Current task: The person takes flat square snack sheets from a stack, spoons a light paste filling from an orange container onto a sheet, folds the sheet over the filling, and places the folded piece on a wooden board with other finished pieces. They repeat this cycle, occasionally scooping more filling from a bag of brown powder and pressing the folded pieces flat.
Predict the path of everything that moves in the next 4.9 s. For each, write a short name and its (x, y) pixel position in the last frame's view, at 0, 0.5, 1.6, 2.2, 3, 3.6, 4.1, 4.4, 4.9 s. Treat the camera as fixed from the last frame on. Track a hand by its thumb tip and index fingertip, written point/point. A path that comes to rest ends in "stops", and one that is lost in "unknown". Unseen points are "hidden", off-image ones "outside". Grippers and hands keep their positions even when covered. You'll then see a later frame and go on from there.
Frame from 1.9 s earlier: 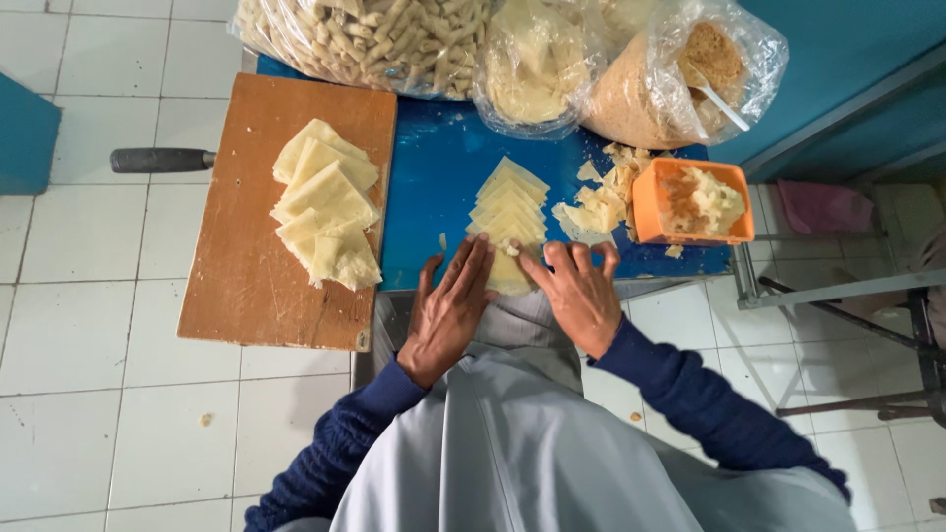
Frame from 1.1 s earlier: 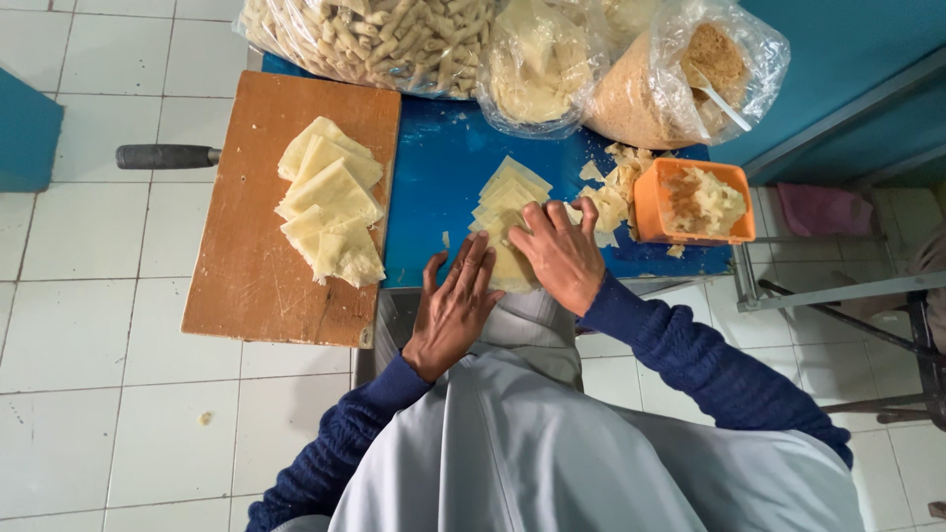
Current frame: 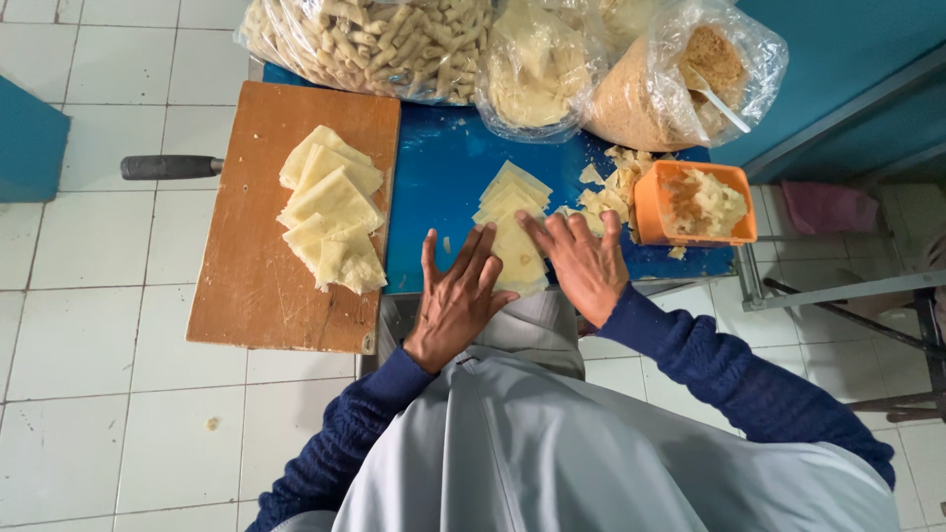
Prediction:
white plastic spoon: (714, 98) (714, 98) (714, 98) (714, 98) (714, 98) (710, 104) (703, 91) (703, 96) (678, 114)
left hand: (513, 295)/(492, 268) (512, 263)/(496, 218) (518, 252)/(499, 229) (517, 249)/(497, 230) (516, 242)/(495, 227) (502, 235)/(491, 218) (496, 239)/(488, 219) stops
right hand: (564, 243)/(520, 210) (557, 233)/(513, 201) (563, 187)/(500, 163) (564, 215)/(504, 196) (569, 178)/(517, 154) (717, 114)/(719, 105) (722, 93)/(716, 92) (723, 121)/(721, 113) (694, 140)/(693, 128)

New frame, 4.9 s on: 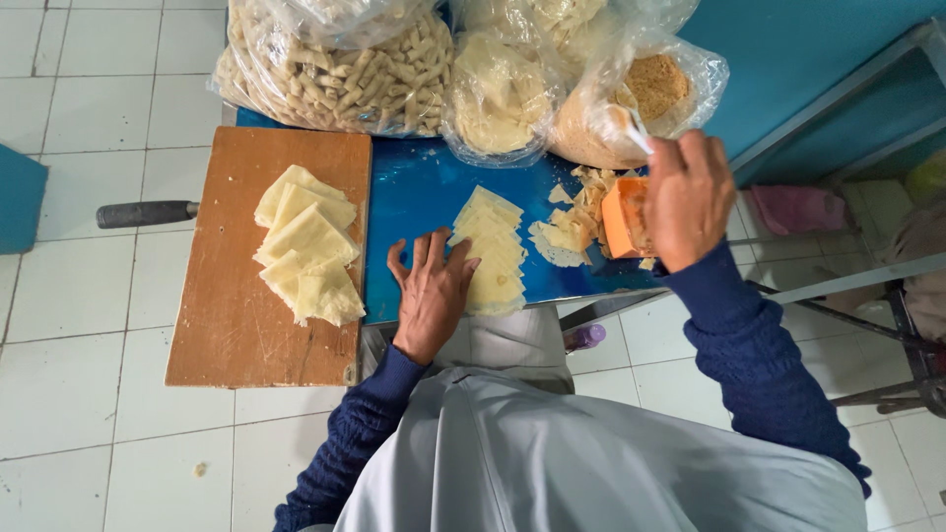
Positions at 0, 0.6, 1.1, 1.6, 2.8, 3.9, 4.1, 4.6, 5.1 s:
white plastic spoon: (636, 133) (672, 103) (666, 113) stops
white plastic spoon: hidden (675, 127) (660, 124) (573, 225) (670, 158) (653, 139) stops
left hand: (474, 263)/(467, 243) (472, 263)/(466, 242) (469, 266)/(467, 239) (475, 302)/(455, 285) (484, 322)/(479, 289) (479, 303)/(479, 294) (476, 289)/(482, 283) (486, 293)/(485, 286) (480, 283)/(481, 279)
right hand: (655, 156)/(654, 145) (699, 113)/(696, 116) (685, 139)/(683, 128) (607, 247)/(600, 231) (708, 198)/(703, 183) (506, 302)/(506, 289) (509, 289)/(509, 282) (505, 292)/(497, 283) (503, 283)/(500, 275)

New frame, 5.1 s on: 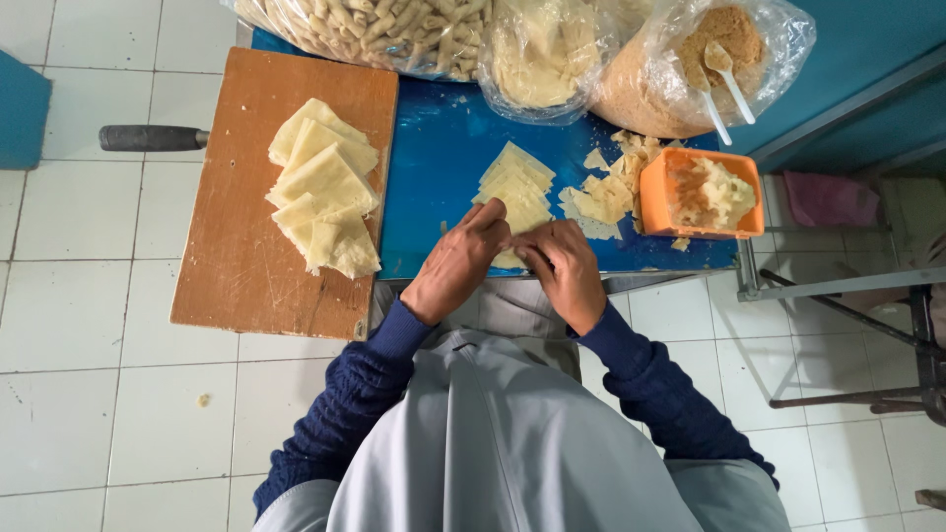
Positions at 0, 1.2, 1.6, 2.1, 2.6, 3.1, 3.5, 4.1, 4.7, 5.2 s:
white plastic spoon: (729, 80) (729, 80) (729, 80) (729, 80) (729, 80) (721, 79) (707, 57) (684, 138) (536, 250) (615, 227)
pale square pastry sheet: (511, 242) (511, 227) (513, 212) (547, 161) hidden hidden hidden hidden hidden hidden
left hand: (497, 246)/(499, 242) (503, 243)/(505, 219) (514, 274)/(520, 234) (519, 276)/(523, 231) (515, 270)/(520, 229) (512, 271)/(516, 232) (507, 271)/(514, 232) (494, 255)/(500, 232) (484, 249)/(471, 238) (483, 246)/(475, 244)
right hand: (521, 248)/(518, 240) (545, 248)/(526, 217) (531, 218)/(516, 187) (553, 142)/(541, 96) unknown

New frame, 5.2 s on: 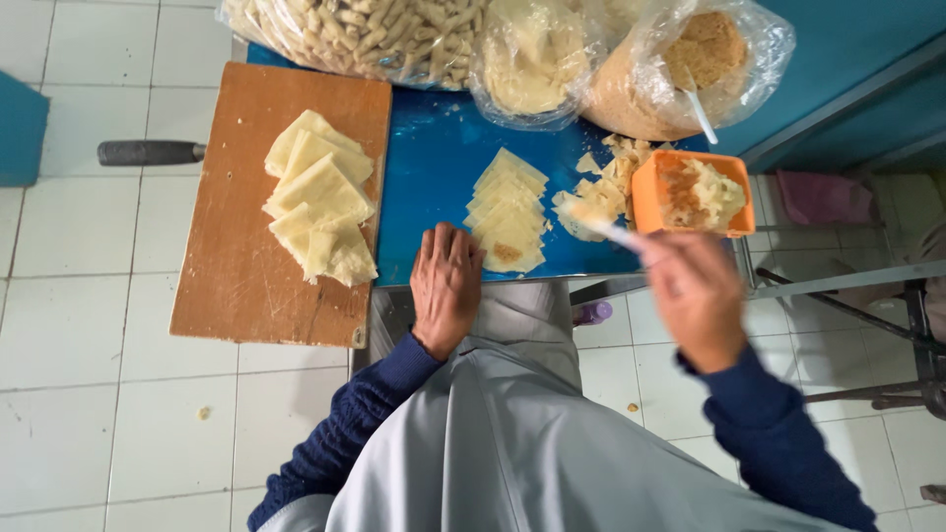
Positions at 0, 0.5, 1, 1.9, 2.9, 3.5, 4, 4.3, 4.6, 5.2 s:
white plastic spoon: (609, 229) (720, 89) stops
pale square pastry sheet: (510, 251) (510, 251) (515, 251) (512, 247) (508, 243) (510, 234) (506, 216) (504, 208) (514, 191) hidden
left hand: (480, 252)/(472, 250) (484, 255)/(483, 249) (497, 272)/(492, 247) (501, 273)/(500, 249) (501, 254)/(499, 249) (499, 248)/(500, 241) (503, 254)/(497, 230) (503, 267)/(506, 235) (509, 271)/(510, 240) (515, 275)/(513, 245)
right hand: (654, 256)/(644, 240) (754, 87)/(746, 83) (559, 267)/(555, 250) (529, 252)/(525, 245) (515, 258)/(516, 248) (518, 246)/(517, 234) (539, 249)/(513, 215) (542, 220)/(510, 174) (523, 194)/(515, 154) (747, 59)/(742, 45)

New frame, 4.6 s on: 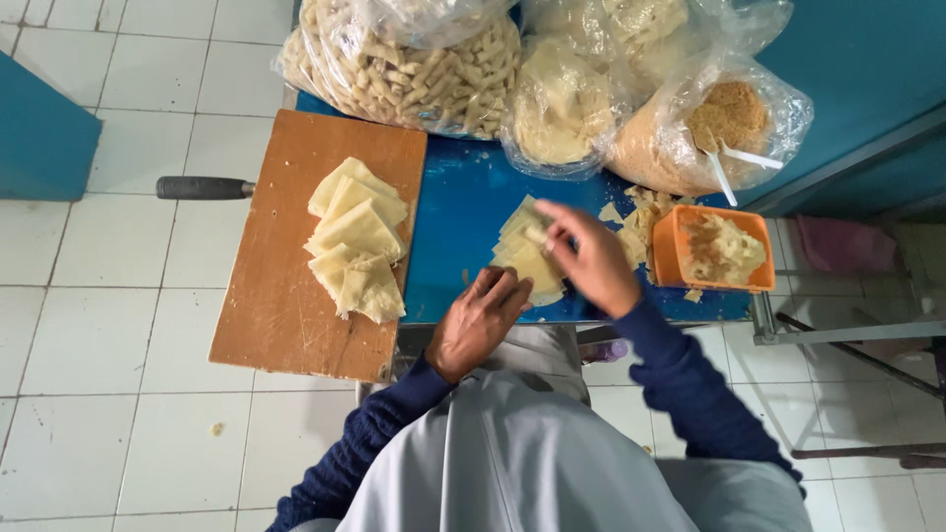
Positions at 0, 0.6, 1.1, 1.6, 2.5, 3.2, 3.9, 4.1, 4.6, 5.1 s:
white plastic spoon: (718, 170) (718, 170) (711, 158) (733, 154) (543, 290) (733, 140) (720, 162) stops
left hand: (527, 309)/(530, 279) (533, 314)/(533, 284) (521, 313)/(526, 282) (497, 288)/(486, 273) (502, 281)/(502, 268) (519, 292)/(522, 267) (513, 287)/(516, 274) (514, 292)/(519, 278) stops
right hand: (544, 234)/(538, 196) (768, 124)/(763, 110) (725, 179)/(730, 166) (753, 185)/(751, 171) (586, 311)/(571, 295) (758, 156)/(756, 147) (568, 309)/(568, 294) (552, 307)/(559, 281) (550, 283)/(546, 275) (539, 291)/(543, 277)

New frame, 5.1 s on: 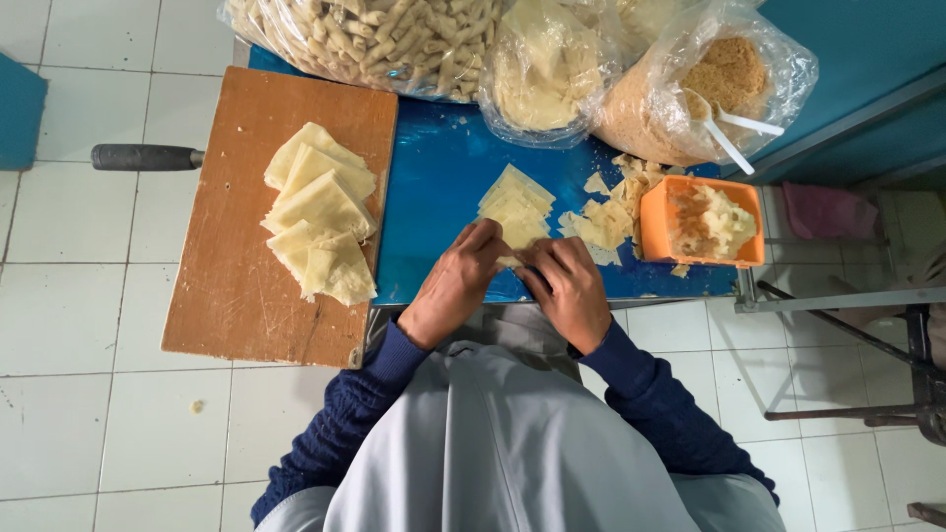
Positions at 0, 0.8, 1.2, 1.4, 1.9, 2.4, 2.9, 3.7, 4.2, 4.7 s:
pale square pastry sheet: (514, 256) (513, 253) (516, 249) (518, 249) (511, 229) (512, 220) (539, 62) hidden hidden hidden
left hand: (499, 268)/(505, 253) (507, 257)/(505, 251) (508, 246)/(503, 244) (508, 253)/(508, 245) (508, 283)/(510, 253) (514, 289)/(520, 251) (519, 288)/(529, 252) (516, 289)/(528, 258) stops
right hand: (522, 266)/(525, 251) (523, 256)/(525, 250) (520, 254)/(522, 239) (521, 252)/(522, 239) (538, 237)/(521, 198) (542, 221)/(522, 180) (558, 87)/(575, 24) (626, 204)/(619, 176) (724, 152)/(726, 147) (724, 149)/(726, 150)

